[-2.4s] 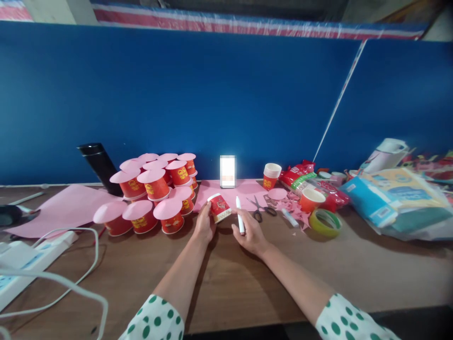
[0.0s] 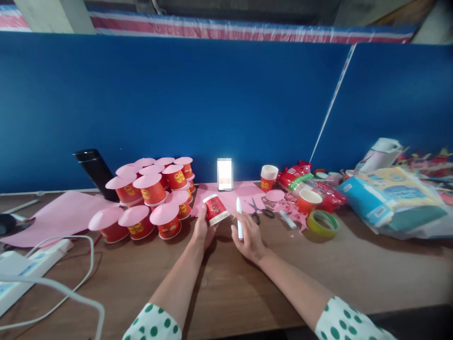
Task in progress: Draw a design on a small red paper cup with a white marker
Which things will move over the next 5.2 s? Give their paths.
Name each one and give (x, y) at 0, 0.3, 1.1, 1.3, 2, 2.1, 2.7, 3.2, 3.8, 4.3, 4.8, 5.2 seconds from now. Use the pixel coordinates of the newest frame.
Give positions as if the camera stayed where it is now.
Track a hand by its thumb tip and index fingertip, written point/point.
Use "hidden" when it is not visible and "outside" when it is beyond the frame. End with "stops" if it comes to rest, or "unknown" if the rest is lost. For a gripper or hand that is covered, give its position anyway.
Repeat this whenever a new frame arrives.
small red paper cup: (215, 209) (214, 212) (218, 210) (219, 210) (221, 207) (221, 208) (225, 205) (227, 205) (235, 207) (226, 205) (223, 204) (221, 206)
white marker: (239, 218) (244, 215) (245, 216) (236, 223) (237, 218) (237, 218) (244, 215) (246, 215) (249, 214) (249, 213) (245, 214) (243, 216)
left hand: (207, 203)/(217, 202) (207, 205)/(221, 203) (208, 203)/(217, 202) (212, 203)/(220, 205) (214, 205)/(221, 203) (214, 205)/(221, 203) (231, 218)/(212, 197) (234, 221)/(212, 197) (237, 220)/(225, 201) (235, 217)/(219, 199) (225, 212)/(218, 201) (222, 212)/(221, 205)
right hand: (236, 227)/(231, 214) (240, 222)/(237, 208) (241, 221)/(238, 210) (234, 230)/(226, 218) (236, 226)/(229, 212) (236, 226)/(230, 212) (239, 218)/(238, 207) (241, 215)/(240, 205) (242, 213)/(241, 206) (242, 213)/(241, 205) (240, 217)/(237, 209) (239, 219)/(234, 210)

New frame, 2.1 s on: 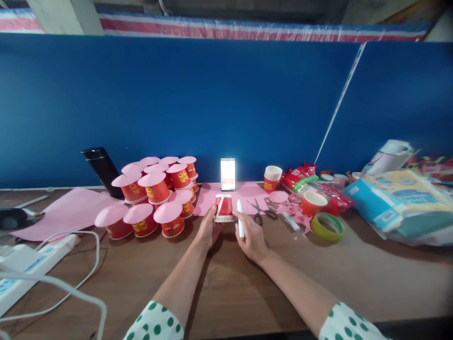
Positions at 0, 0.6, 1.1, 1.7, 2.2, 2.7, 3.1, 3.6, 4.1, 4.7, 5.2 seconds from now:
small red paper cup: (224, 208) (228, 205) (230, 206) (238, 207) (229, 205) (226, 204) (223, 206) (224, 208) (225, 207) stops
white marker: (240, 218) (247, 216) (249, 215) (252, 215) (251, 214) (248, 214) (246, 216) (249, 214) (255, 207) (247, 215) (247, 219)
left hand: (217, 205)/(224, 203) (234, 219)/(215, 196) (237, 221)/(215, 196) (240, 221)/(228, 201) (237, 217)/(222, 199) (228, 212)/(221, 201) (225, 212)/(224, 205) (215, 203)/(224, 204) (217, 202)/(225, 203) (219, 203)/(228, 206) (219, 204)/(226, 213)
right hand: (239, 227)/(232, 212) (242, 218)/(241, 207) (244, 216)/(243, 206) (245, 214)/(244, 206) (245, 213)/(244, 205) (243, 217)/(240, 209) (242, 219)/(237, 210) (247, 216)/(242, 205) (251, 206)/(247, 202) (245, 215)/(240, 214) (241, 218)/(238, 217)

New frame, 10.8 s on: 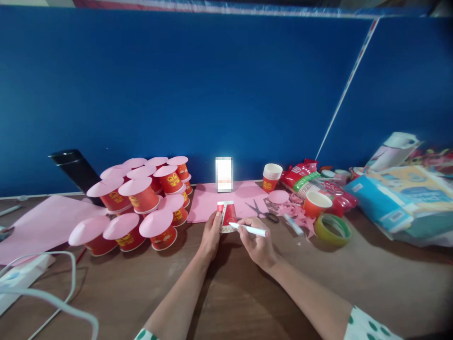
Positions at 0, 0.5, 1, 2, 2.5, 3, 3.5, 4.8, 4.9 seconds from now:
white marker: (248, 230) (248, 229) (250, 225) (257, 217) (256, 219) (257, 218) (256, 222) (250, 225) (251, 225)
right hand: (241, 227)/(239, 226) (242, 226)/(238, 227) (244, 223)/(241, 224) (252, 215)/(248, 217) (251, 216)/(248, 219) (252, 216)/(248, 218) (249, 220)/(246, 218) (244, 223)/(241, 222) (245, 223)/(241, 222)

